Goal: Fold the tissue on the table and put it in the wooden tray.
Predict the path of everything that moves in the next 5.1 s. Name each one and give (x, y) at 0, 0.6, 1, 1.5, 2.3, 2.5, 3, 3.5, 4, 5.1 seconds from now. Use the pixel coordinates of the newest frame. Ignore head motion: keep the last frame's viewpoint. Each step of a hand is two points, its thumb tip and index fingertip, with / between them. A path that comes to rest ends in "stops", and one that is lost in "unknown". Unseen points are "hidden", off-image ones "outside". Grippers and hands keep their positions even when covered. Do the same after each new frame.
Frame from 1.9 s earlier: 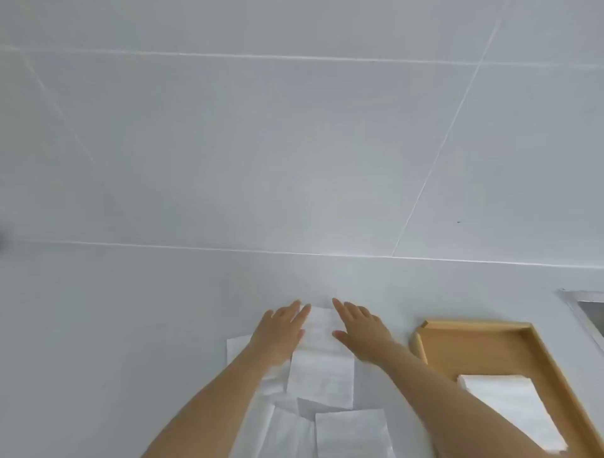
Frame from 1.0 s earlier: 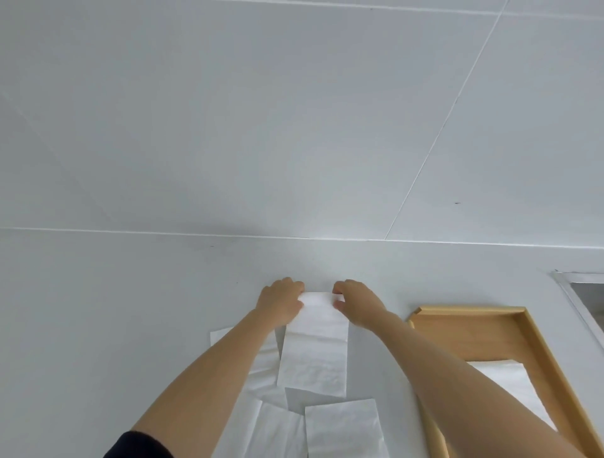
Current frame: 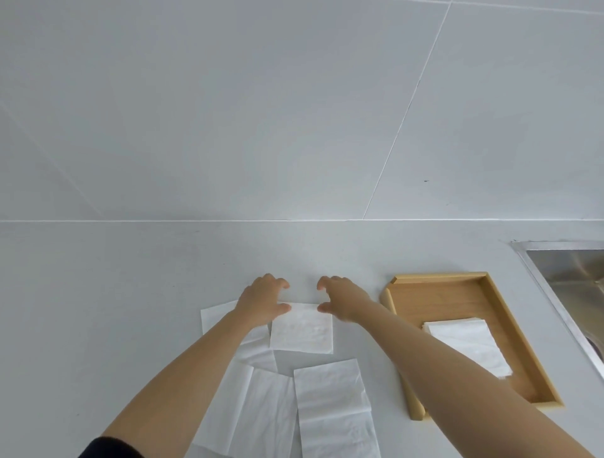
white paper tissue: (302, 329) (302, 342) (333, 309) (444, 318) (477, 353) (485, 356) (490, 362) stops
white paper tissue: (334, 412) (334, 412) (334, 412) (334, 412) (334, 412) (334, 412) (334, 412) (334, 412) (337, 437) (343, 392)
left hand: (290, 302)/(287, 283) (288, 320)/(286, 312) (302, 298)/(293, 286) (397, 302)/(401, 294) (443, 348)/(434, 324) (448, 344)/(438, 317) (357, 356)/(350, 312) (314, 389)/(304, 340) (319, 380)/(317, 376) (326, 357)/(324, 331)
right hand: (317, 302)/(317, 284) (323, 325)/(326, 315) (349, 296)/(356, 285) (453, 298)/(453, 297) (490, 350)/(475, 326) (482, 345)/(474, 319) (398, 354)/(402, 293) (346, 382)/(338, 336) (352, 378)/(344, 359) (363, 374)/(362, 342)

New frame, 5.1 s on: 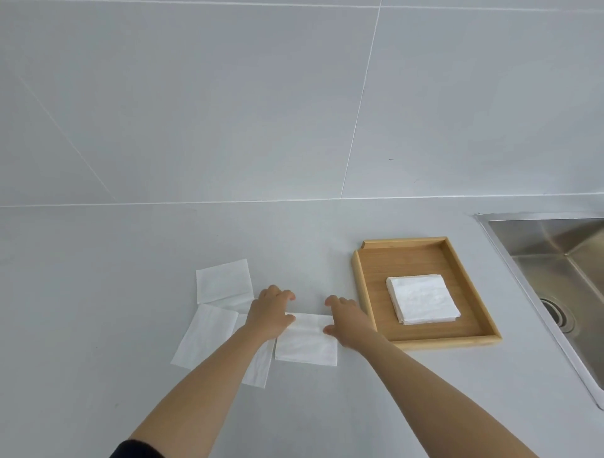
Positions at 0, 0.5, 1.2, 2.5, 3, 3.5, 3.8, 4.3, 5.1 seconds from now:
white paper tissue: (307, 339) (306, 337) (394, 285) (418, 305) stops
white paper tissue: (212, 338) (212, 338) (212, 338) (212, 338) (212, 338) (212, 338) (209, 368) (191, 351) (208, 363)
left hand: (293, 312)/(292, 293) (286, 315)/(286, 315) (356, 270)/(361, 265) (338, 277)/(335, 244) (232, 300)/(212, 268) (200, 358)/(165, 344) (193, 361)/(177, 352) (171, 318)/(180, 318) (196, 366)/(177, 345)
right hand: (324, 324)/(325, 300) (325, 318)/(327, 317) (405, 280)/(408, 266) (378, 263)/(394, 232) (265, 288)/(276, 246) (205, 330)/(210, 285) (200, 338)/(198, 295) (207, 302)/(206, 301) (218, 338)/(208, 312)

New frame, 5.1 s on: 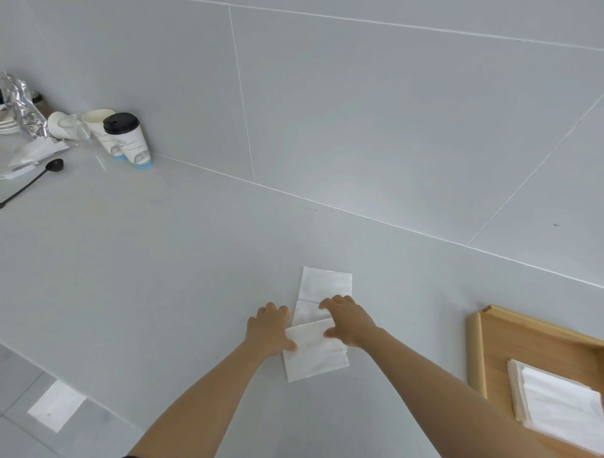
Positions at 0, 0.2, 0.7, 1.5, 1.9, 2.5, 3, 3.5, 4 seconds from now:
white paper tissue: (315, 349) (317, 350) (347, 322) (575, 398) (564, 409) stops
white paper tissue: (324, 291) (324, 291) (324, 291) (324, 291) (324, 291) (324, 291) (324, 291) (324, 291) (330, 308)
left hand: (297, 344)/(284, 317) (295, 345)/(285, 324) (321, 309)/(322, 303) (532, 374)/(535, 364) (531, 387)/(528, 372) (479, 308)/(472, 263) (357, 276)/(348, 238) (313, 278)/(314, 252) (312, 284)/(317, 266)
right hand: (324, 330)/(319, 302) (325, 335)/(322, 310) (365, 306)/(372, 309) outside outside/(589, 398) (558, 334)/(549, 308) (410, 286)/(429, 255) (352, 284)/(362, 259) (341, 281)/(347, 270)

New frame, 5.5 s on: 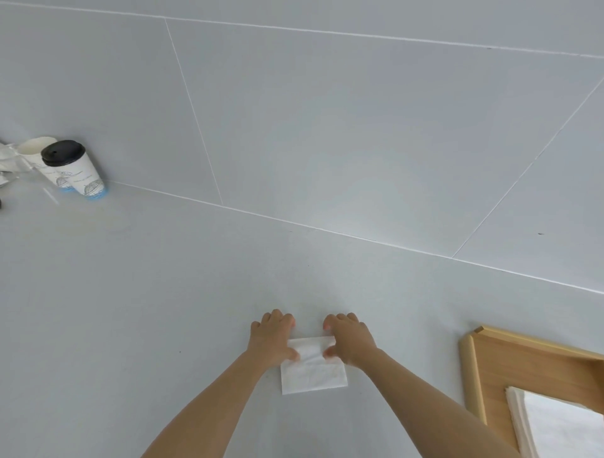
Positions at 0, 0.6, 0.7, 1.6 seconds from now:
white paper tissue: (313, 365) (329, 356) (349, 343) (589, 443)
left hand: (297, 352)/(291, 324) (304, 342)/(303, 340) (323, 330)/(322, 331) (557, 423)/(546, 400)
right hand: (325, 350)/(325, 325) (352, 345)/(357, 344) (372, 334)/(378, 335) outside/(602, 413)

